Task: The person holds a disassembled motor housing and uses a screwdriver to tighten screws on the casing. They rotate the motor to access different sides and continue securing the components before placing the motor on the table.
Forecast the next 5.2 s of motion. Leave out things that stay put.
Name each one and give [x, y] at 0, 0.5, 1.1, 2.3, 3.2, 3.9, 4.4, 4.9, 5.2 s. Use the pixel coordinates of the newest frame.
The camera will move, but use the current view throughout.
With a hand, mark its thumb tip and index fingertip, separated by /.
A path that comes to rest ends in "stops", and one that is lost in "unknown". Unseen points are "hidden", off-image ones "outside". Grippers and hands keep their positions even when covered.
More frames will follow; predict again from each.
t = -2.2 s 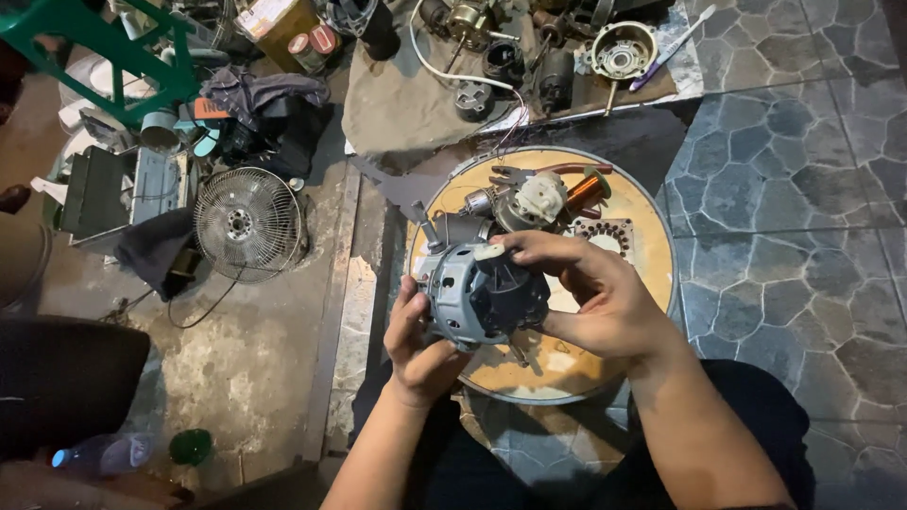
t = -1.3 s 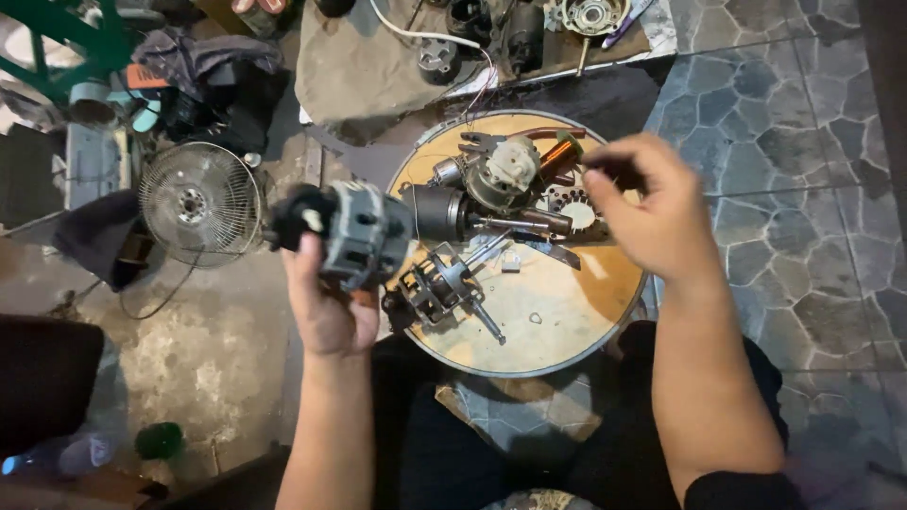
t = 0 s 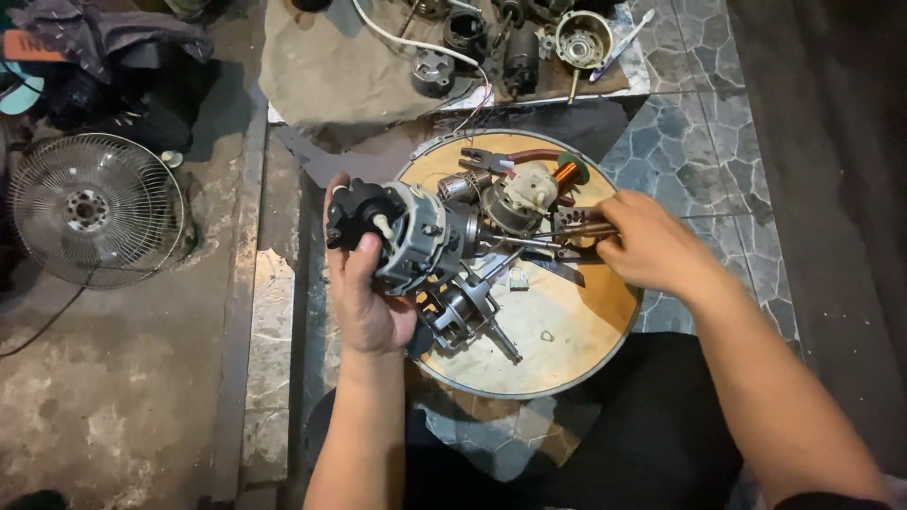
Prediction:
blue-grey fan motor with black gearbox: [397, 235] [410, 231] [422, 243] [424, 242] [431, 242] stops
screwdriver with brown handle: [574, 231] [639, 232] [540, 305] [546, 310] [543, 308] [543, 311] [535, 318] stops
left hand: [370, 236]/[335, 181] [415, 243]/[351, 186] [442, 259]/[378, 194] [443, 265]/[387, 202] [454, 266]/[395, 196] [450, 251]/[399, 195] [447, 265]/[395, 197] [448, 276]/[404, 201] [446, 278]/[400, 200]
right hand: [603, 247]/[601, 228] [644, 278]/[642, 236] [557, 331]/[553, 300] [558, 333]/[555, 307] [556, 328]/[540, 294] [555, 333]/[538, 303] [548, 333]/[528, 307] [554, 335]/[529, 308] [540, 341]/[530, 305]

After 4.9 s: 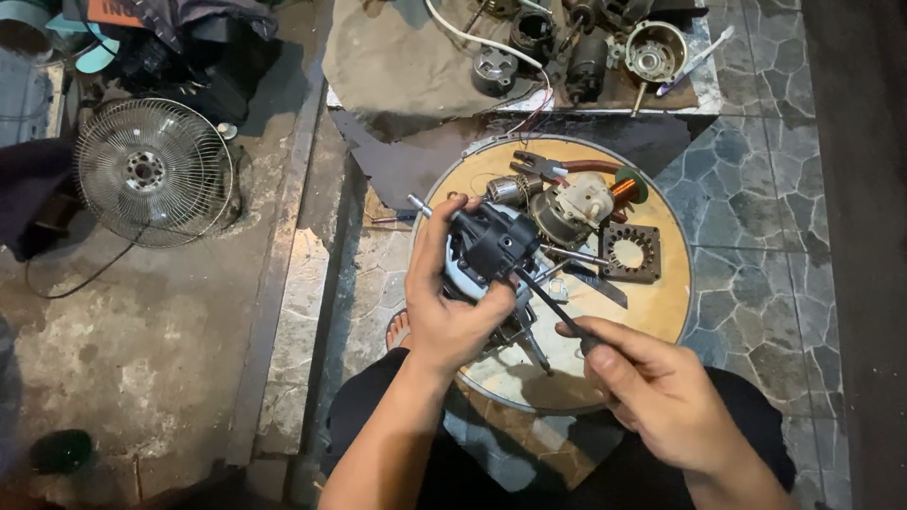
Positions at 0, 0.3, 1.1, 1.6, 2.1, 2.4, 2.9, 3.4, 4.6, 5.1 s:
blue-grey fan motor with black gearbox: [489, 249] [487, 250] [475, 245] [485, 236] [489, 254] [487, 257] [488, 259] [483, 266] [473, 270] [475, 257]
screwdriver with brown handle: [588, 341] [584, 341] [600, 327] [588, 323] [600, 322] [606, 329] [605, 332] [597, 346] [589, 321] [597, 336]
left hand: [501, 281]/[467, 200] [498, 284]/[463, 199] [498, 264]/[433, 188] [438, 245]/[450, 181] [489, 269]/[455, 187] [489, 275]/[461, 204] [494, 281]/[471, 210] [500, 299]/[469, 225] [487, 296]/[456, 238] [474, 277]/[450, 216]
right hand: [599, 356]/[573, 324] [585, 361]/[577, 322] [599, 364]/[599, 316] [595, 349]/[579, 311] [614, 344]/[591, 309] [611, 354]/[597, 314] [610, 358]/[601, 312] [598, 371]/[587, 329] [611, 337]/[586, 308] [603, 366]/[599, 327]

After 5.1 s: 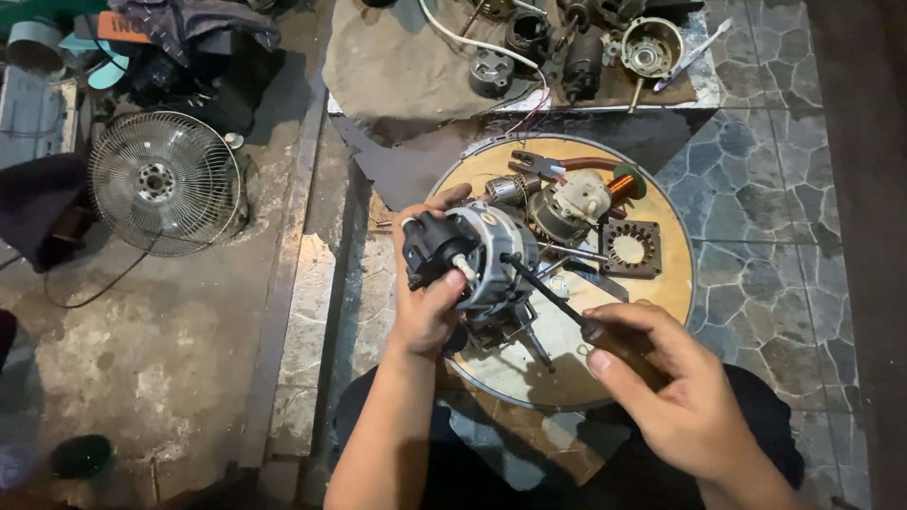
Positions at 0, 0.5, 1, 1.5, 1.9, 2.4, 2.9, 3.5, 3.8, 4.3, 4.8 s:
blue-grey fan motor with black gearbox: [465, 255] [483, 253] [468, 261] [464, 268] [465, 268] [467, 270] [470, 269] [461, 265] [464, 262] [462, 250] [465, 232]
screwdriver with brown handle: [590, 330] [584, 328] [578, 335] [580, 346] [580, 348] [576, 352] [572, 354] [563, 337] [582, 317] [563, 324] [615, 292]
left hand: [463, 274]/[440, 216] [492, 294]/[450, 232] [483, 296]/[442, 242] [476, 316]/[438, 252] [477, 314]/[440, 254] [480, 318]/[442, 257] [480, 315]/[444, 256] [465, 303]/[432, 246] [459, 299]/[432, 221] [482, 273]/[438, 201] [438, 239]/[423, 178]
right hand: [596, 359]/[592, 322] [594, 353]/[581, 315] [588, 360]/[574, 326] [593, 368]/[574, 336] [596, 367]/[572, 338] [592, 360]/[544, 359] [588, 360]/[543, 363] [565, 360]/[555, 320] [576, 353]/[571, 295] [568, 353]/[567, 314] [616, 332]/[615, 284]

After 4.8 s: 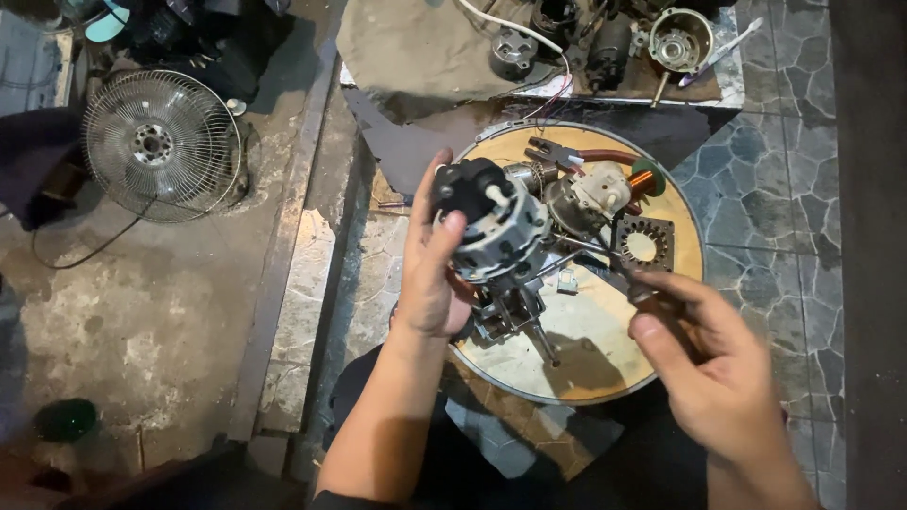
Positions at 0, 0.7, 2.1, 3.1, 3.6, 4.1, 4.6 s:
blue-grey fan motor with black gearbox: [488, 218] [492, 222] [492, 226] [503, 232] [506, 238] [498, 237] [497, 235]
screwdriver with brown handle: [638, 290] [611, 311] [588, 319] [593, 299] [605, 305] [606, 313] [604, 321]
left hand: [462, 223]/[445, 159] [485, 230]/[445, 160] [510, 247]/[450, 191] [509, 244]/[461, 187] [514, 243]/[477, 183] [510, 253]/[473, 182] [501, 265]/[466, 188]
right hand: [637, 331]/[638, 282] [616, 358]/[613, 304] [593, 341]/[580, 301] [584, 324]/[582, 275] [611, 326]/[606, 291] [608, 333]/[598, 293] [604, 347]/[597, 304]

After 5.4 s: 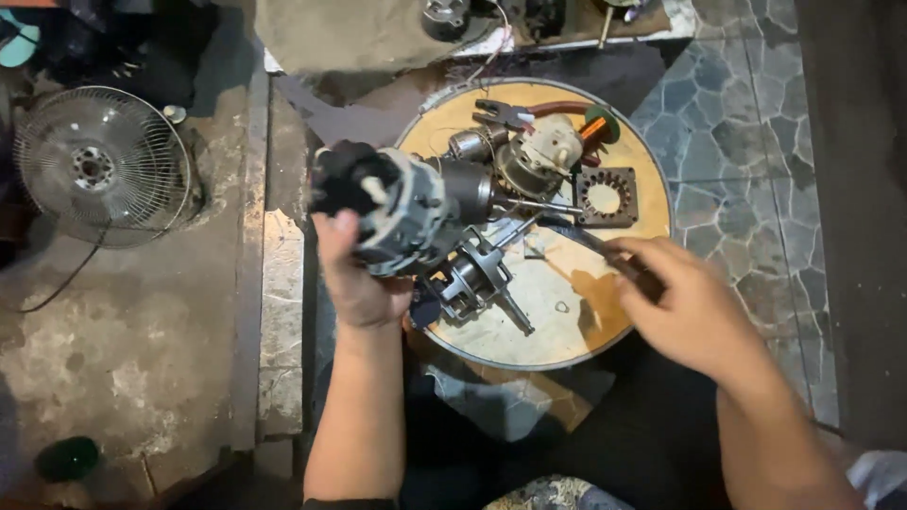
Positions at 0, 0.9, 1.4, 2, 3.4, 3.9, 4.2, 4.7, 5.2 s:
blue-grey fan motor with black gearbox: [385, 207] [404, 210] [427, 235] [655, 184] [625, 184] stops
screwdriver with brown handle: [618, 261] [567, 249] [571, 251] stops
open-frame metal motor with long shaft: [469, 276] [469, 276] [469, 276] [469, 276] [485, 282] [484, 286] [485, 286] [484, 301] [486, 296]
left hand: [355, 216]/[352, 160] [340, 193]/[398, 145] [383, 251]/[389, 157] [457, 302]/[436, 241] [489, 317]/[464, 232] [485, 313]/[462, 235] [481, 319]/[469, 237] [492, 331]/[454, 253] [523, 342]/[441, 246]
right hand: [621, 281]/[610, 243] [551, 250]/[554, 234] [474, 316]/[497, 216] [662, 229]/[711, 156] [612, 236]/[682, 167] [617, 244]/[677, 176] [627, 241]/[697, 142] [699, 199]/[774, 121] [579, 287]/[582, 215]

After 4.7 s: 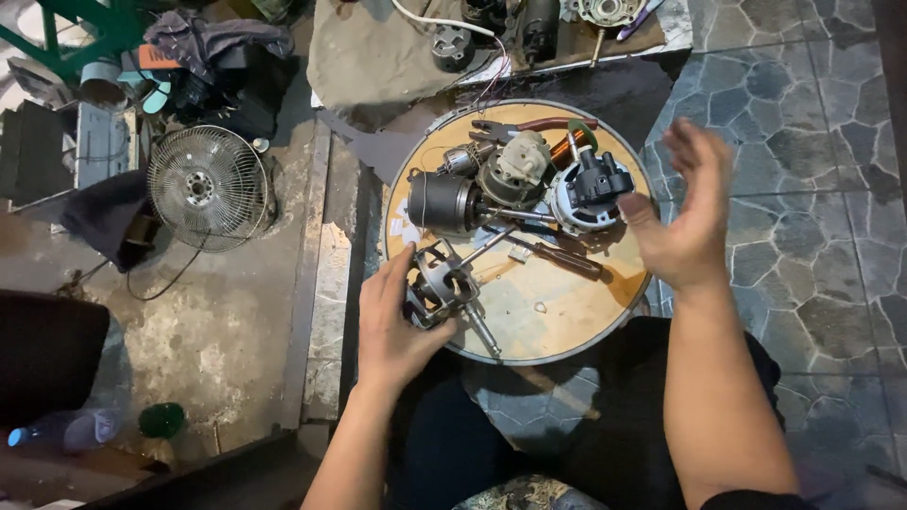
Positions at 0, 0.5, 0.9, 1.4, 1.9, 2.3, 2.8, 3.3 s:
open-frame metal motor with long shaft: [439, 286] [433, 280] [483, 266] [502, 251] [512, 263] [516, 263] [502, 271] [472, 286]
left hand: [451, 315]/[409, 243] [462, 320]/[398, 237] [492, 306]/[445, 224] [485, 323]/[391, 212] [513, 315]/[456, 222] [495, 308]/[452, 228] [480, 325]/[445, 242] [477, 345]/[439, 248]
right hand: [619, 195]/[683, 122] [513, 274]/[521, 212] [485, 335]/[486, 236] [526, 300]/[524, 215] [533, 300]/[517, 205] [541, 299]/[525, 202] [525, 318]/[513, 215] [476, 367]/[474, 242]

